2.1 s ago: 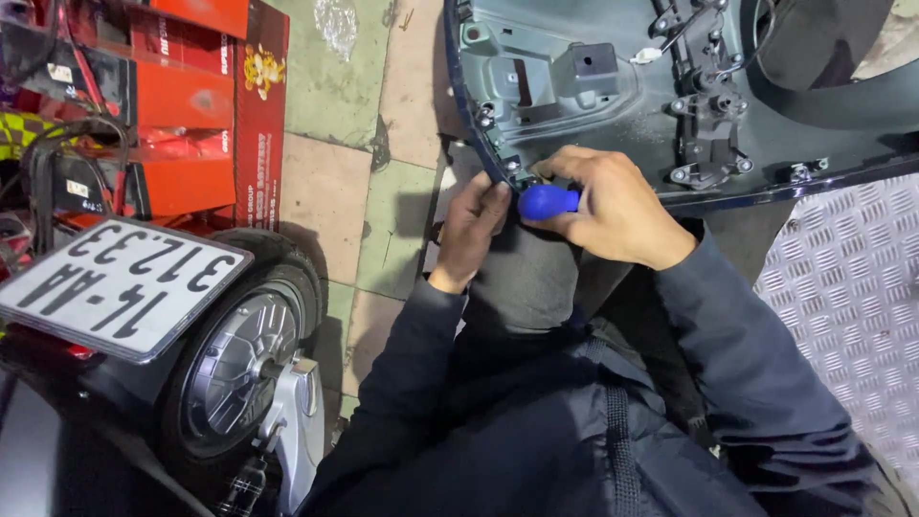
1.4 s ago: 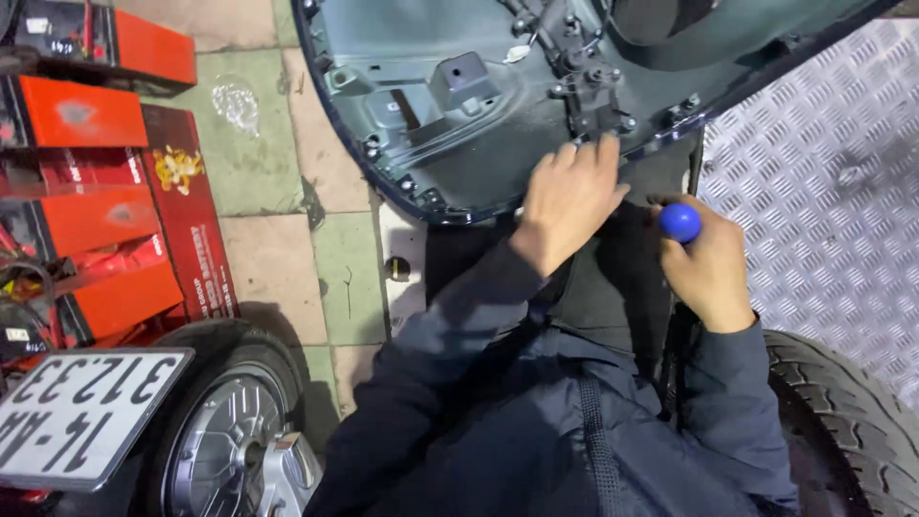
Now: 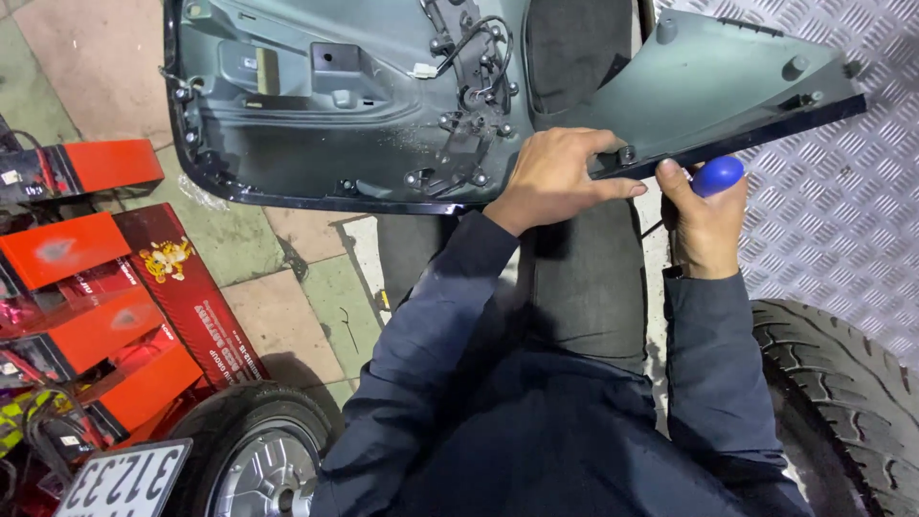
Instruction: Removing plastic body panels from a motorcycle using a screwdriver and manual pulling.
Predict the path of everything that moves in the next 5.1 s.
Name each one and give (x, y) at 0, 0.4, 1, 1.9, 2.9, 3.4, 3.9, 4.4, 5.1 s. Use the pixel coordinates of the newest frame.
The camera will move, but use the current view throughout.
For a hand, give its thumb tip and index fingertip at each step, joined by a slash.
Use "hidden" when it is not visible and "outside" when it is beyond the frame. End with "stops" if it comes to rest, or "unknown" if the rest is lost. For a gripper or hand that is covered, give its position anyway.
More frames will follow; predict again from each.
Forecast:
blue-handled screwdriver: (714, 178) (703, 185) (679, 191) (803, 193) (787, 315) (779, 250) (754, 224) (761, 237) (759, 251)
left hand: (634, 191)/(621, 150) (630, 196)/(620, 147) (630, 178)/(630, 154) (630, 198)/(616, 159) (503, 246)/(505, 245) (499, 244)/(510, 241) (500, 243)/(513, 234) (510, 242)/(515, 245) (501, 244)/(511, 270)
right hand: (650, 154)/(675, 136) (658, 173)/(678, 168) (620, 175)/(658, 148) (795, 145)/(850, 104) (822, 331)/(819, 289) (833, 287)/(852, 226) (770, 215)/(793, 177) (761, 230)/(768, 226) (745, 246)/(761, 250)

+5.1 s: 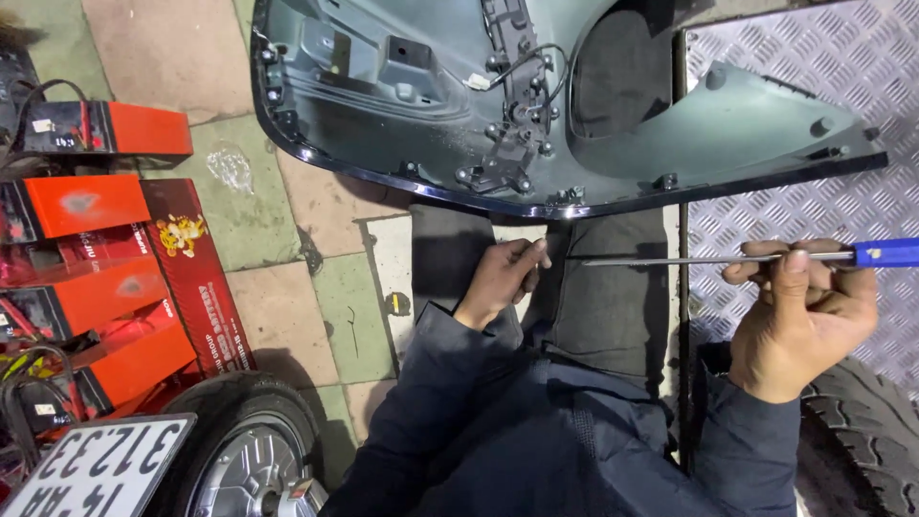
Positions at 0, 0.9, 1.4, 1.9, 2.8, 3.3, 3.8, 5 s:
blue-handled screwdriver: (804, 257) (790, 242) (791, 243) (786, 243) (769, 249) (769, 245) (808, 246) (793, 80)
grey-green plastic motorcycle body panel: (520, 86) (520, 86) (520, 86) (520, 86) (520, 86) (520, 86) (520, 86) (534, 74)
small metal screw: hidden hidden (557, 260) (566, 248) (555, 258) (555, 261) (585, 255) (682, 168)
left hand: (542, 242)/(546, 269) (548, 245)/(551, 272) (558, 260)/(564, 263) (552, 252)/(568, 251) (546, 249)/(564, 262) (547, 258)/(563, 267) (578, 259)/(590, 256) (672, 201)/(654, 164)
right hand: (793, 250)/(804, 257) (784, 233)/(797, 243) (781, 234)/(794, 240) (782, 233)/(791, 240) (751, 242)/(767, 246) (753, 239)/(767, 243) (768, 242)/(765, 244) (735, 99)/(759, 111)

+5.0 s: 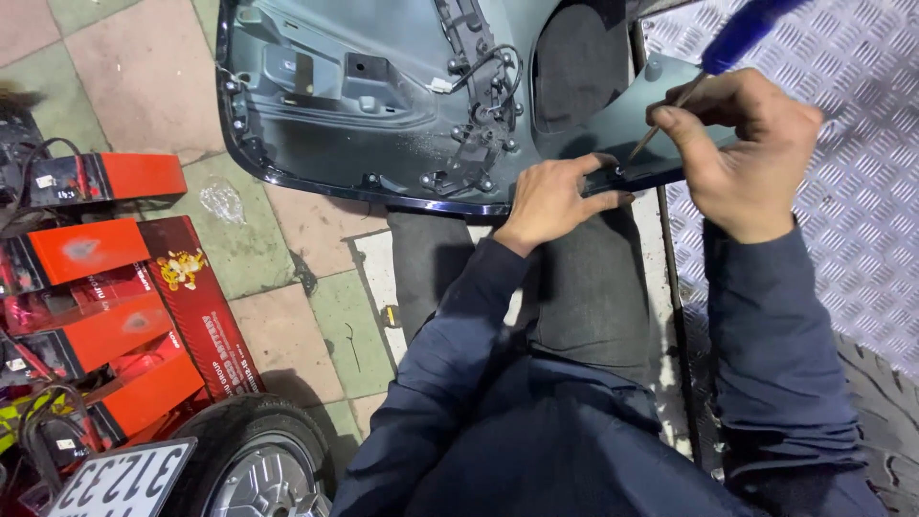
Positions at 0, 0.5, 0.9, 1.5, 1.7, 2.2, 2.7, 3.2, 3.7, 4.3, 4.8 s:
blue-handled screwdriver: (707, 75) (703, 51) (709, 44) (703, 36) (689, 42) (678, 65) (628, 62) (655, 61) (681, 63) (672, 73) (652, 76)
grey-green plastic motorcycle body panel: (485, 89) (465, 70) (469, 69) (470, 62) (472, 69) (487, 78) stops
small metal screw: (619, 168) (612, 175) (608, 177) (614, 176) (616, 175) (622, 180) (624, 181) (620, 183) (614, 184) (606, 184) (607, 190)
left hand: (628, 197)/(612, 161) (627, 199)/(613, 162) (623, 199)/(610, 161) (617, 199)/(608, 162) (621, 198)/(609, 162) (625, 202)/(610, 169) (622, 202)/(606, 165) (622, 206)/(607, 169) (614, 210)/(606, 169) (603, 208)/(594, 171) (606, 210)/(594, 172)
right hand: (657, 97)/(682, 107) (644, 93)/(677, 98) (641, 97)/(654, 101) (635, 97)/(672, 106) (639, 104)/(643, 96) (641, 119)/(638, 115) (621, 121)/(624, 116) (614, 122)/(642, 122) (631, 116)/(648, 125) (621, 134)/(630, 132) (615, 133)/(623, 141)

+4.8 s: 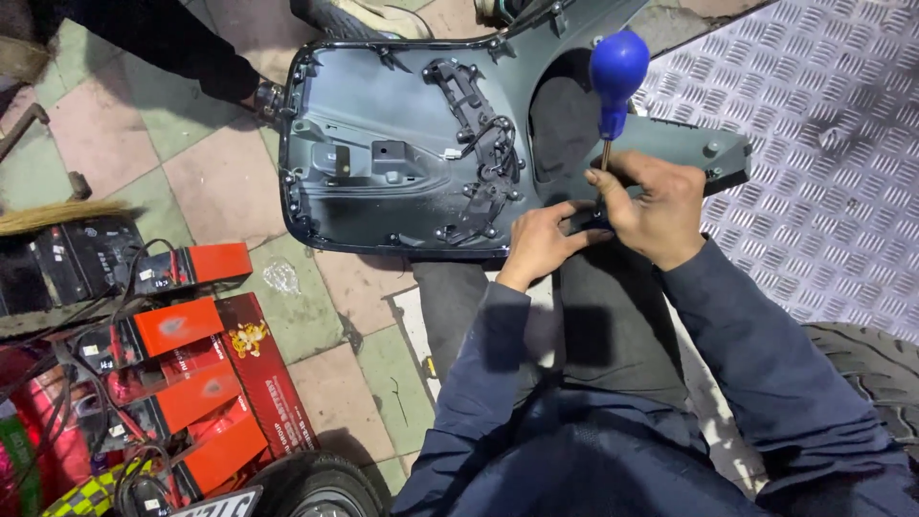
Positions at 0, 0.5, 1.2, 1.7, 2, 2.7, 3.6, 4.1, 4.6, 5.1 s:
blue-handled screwdriver: (612, 118) (706, 92) (677, 182) (687, 184) (688, 185) (720, 202) (665, 219) (675, 213) (664, 238) (641, 158)
small metal screw: hidden hidden (478, 254) (506, 262) (524, 267) hidden (511, 253) (514, 260) (507, 260) (509, 231)
left hand: (606, 236)/(591, 204) (606, 233)/(592, 209) (477, 250)/(479, 234) (503, 246)/(517, 248) (521, 267)/(533, 254) (525, 264)/(532, 247) (499, 245)/(510, 254) (501, 244)/(515, 255) (489, 245)/(510, 257) (494, 243)/(490, 240)
right hand: (591, 168)/(600, 173) (631, 131)/(636, 144) (623, 198)/(631, 208) (632, 202)/(642, 216) (632, 202)/(643, 216) (660, 211)/(667, 220) (584, 223)/(599, 220) (581, 222)/(595, 221) (566, 235)/(583, 235) (558, 188)/(569, 190)

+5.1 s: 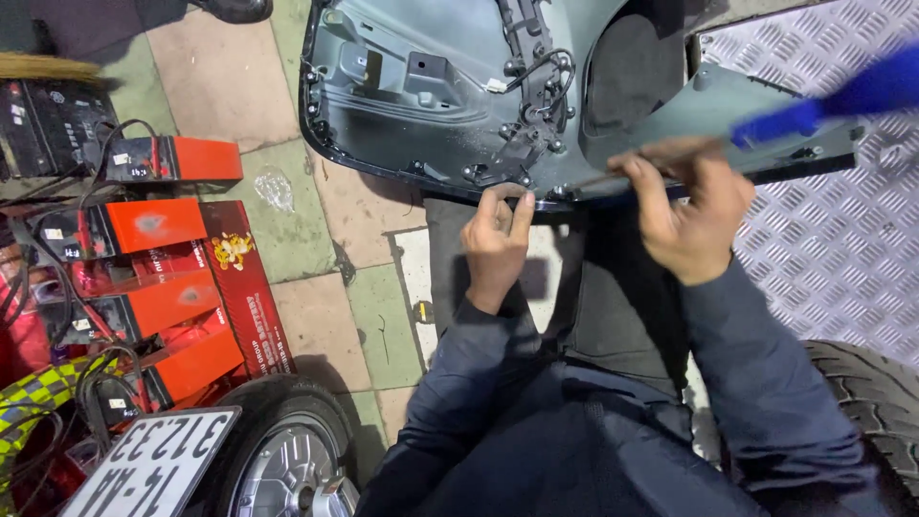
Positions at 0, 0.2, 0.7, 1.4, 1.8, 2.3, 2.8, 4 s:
blue-handled screwdriver: (747, 134) (619, 74) (543, 91) (527, 86) (514, 84) (515, 75) (509, 69) (514, 103)
left hand: (528, 199)/(523, 195) (529, 194)/(513, 178) (527, 187)/(528, 181) (559, 174)/(533, 171) (546, 170)/(527, 176) (551, 162)/(529, 167) (534, 173)/(523, 171) (522, 9)/(478, 43)
right hand: (632, 151)/(645, 155) (570, 136)/(597, 135) (538, 146)/(554, 139) (521, 130)/(545, 125) (519, 129)/(529, 121) (519, 126)/(536, 132) (500, 131)/(536, 119) (540, 220)/(553, 193)

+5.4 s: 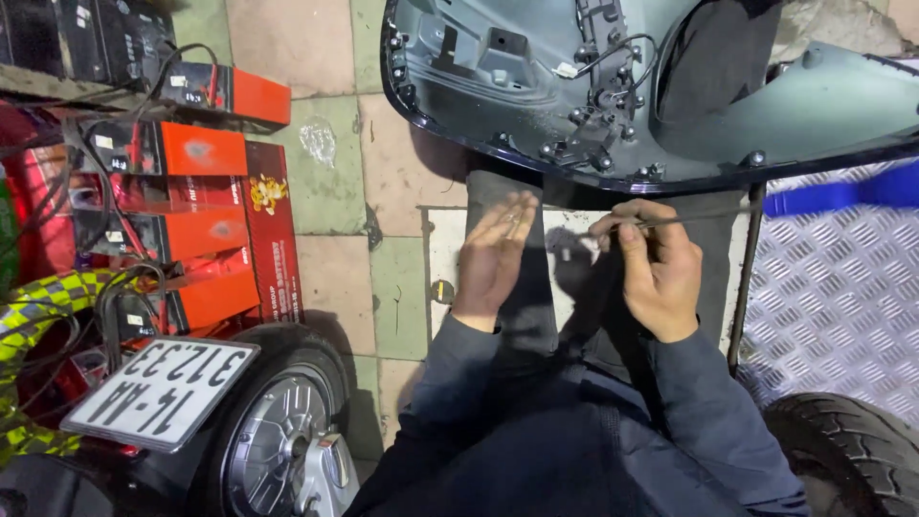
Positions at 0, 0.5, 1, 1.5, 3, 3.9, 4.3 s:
blue-handled screwdriver: (761, 205) (795, 206) (822, 238) (810, 234) (799, 239) (847, 247) (865, 268)
grey-green plastic motorcycle body panel: (603, 72) (603, 72) (603, 72) (603, 72) (603, 72) (579, 109) (573, 102)
small metal screw: hidden hidden (593, 257) (600, 257) (598, 256) (636, 233) (662, 223)
left hand: (511, 224)/(514, 197) (553, 218)/(563, 235) (589, 255)/(594, 243) (600, 266)/(604, 255) (389, 107)/(353, 93) (499, 228)/(492, 254) (571, 239)/(577, 250)
right hand: (625, 221)/(619, 210) (659, 223)/(668, 217) (694, 233)/(703, 234) (680, 235)/(688, 236) (699, 237)/(711, 244) (736, 228)/(752, 239) (764, 236)/(782, 245)

